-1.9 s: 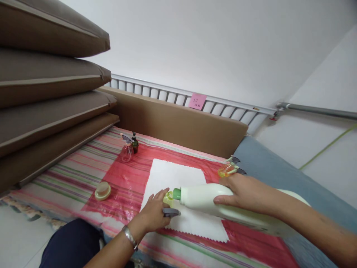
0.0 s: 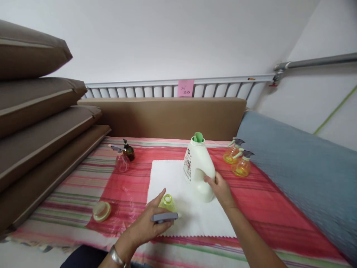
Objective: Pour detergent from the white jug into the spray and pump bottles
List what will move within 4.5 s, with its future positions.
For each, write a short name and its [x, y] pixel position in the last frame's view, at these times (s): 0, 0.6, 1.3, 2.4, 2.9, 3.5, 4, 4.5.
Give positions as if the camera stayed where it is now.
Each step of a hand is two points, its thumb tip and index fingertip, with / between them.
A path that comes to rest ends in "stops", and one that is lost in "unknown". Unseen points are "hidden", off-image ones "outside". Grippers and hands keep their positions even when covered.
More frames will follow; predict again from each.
yellow spray bottle: [167, 205] [162, 218] [168, 217] [159, 230] [152, 223] [141, 233] [148, 227] [149, 231]
gray spray head with pale green trigger: [165, 217] [121, 185] [168, 167] [171, 193] [173, 194] stops
left hand: [173, 227]/[176, 221] [128, 191]/[139, 172] [178, 171]/[180, 161] [176, 207]/[175, 191] [176, 212]/[172, 197] stops
right hand: [206, 176]/[208, 176] [195, 211]/[195, 201] [168, 228]/[175, 195] [171, 208]/[169, 196] [168, 202]/[168, 196] [169, 207]/[169, 196] [169, 206]/[170, 194] [173, 207]/[175, 193]

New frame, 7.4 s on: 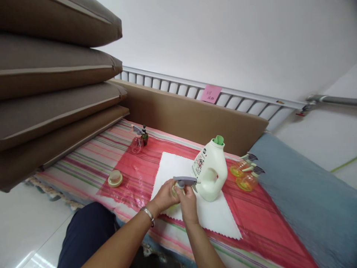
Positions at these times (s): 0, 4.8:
gray spray head with pale green trigger: [185, 181] [270, 180]
pink spray bottle: [137, 144] [150, 158]
gray spray head with pink trigger: [137, 130] [145, 139]

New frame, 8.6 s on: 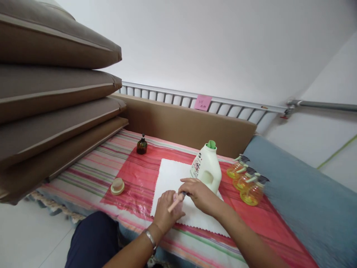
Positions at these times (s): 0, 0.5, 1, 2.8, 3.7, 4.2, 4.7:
white detergent jug: [206, 168] [206, 168] [206, 168] [213, 178] [241, 231] [243, 226] [247, 224]
gray spray head with pink trigger: [181, 196] [182, 185] [193, 171] [175, 187] stops
right hand: [188, 194]/[179, 199] [178, 188]/[178, 176] [197, 171]/[188, 168] [217, 173]/[219, 176] [248, 224]/[258, 238] [241, 215]/[253, 227] [242, 212]/[253, 223]

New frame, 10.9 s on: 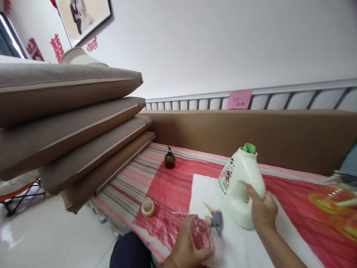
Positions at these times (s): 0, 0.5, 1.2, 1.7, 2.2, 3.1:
gray spray head with pink trigger: [215, 220] [215, 220] [216, 211] [274, 231] [203, 224] [195, 222]
left hand: [207, 253]/[198, 218] [205, 245]/[197, 217] [206, 249]/[198, 219] [207, 244]/[201, 220] [208, 247]/[202, 220] [211, 251]/[201, 219]
right hand: [248, 186]/[251, 196] [260, 217]/[262, 215] [214, 206]/[217, 208] [265, 214]/[270, 205] [206, 221]/[199, 212] [201, 219]/[194, 209]

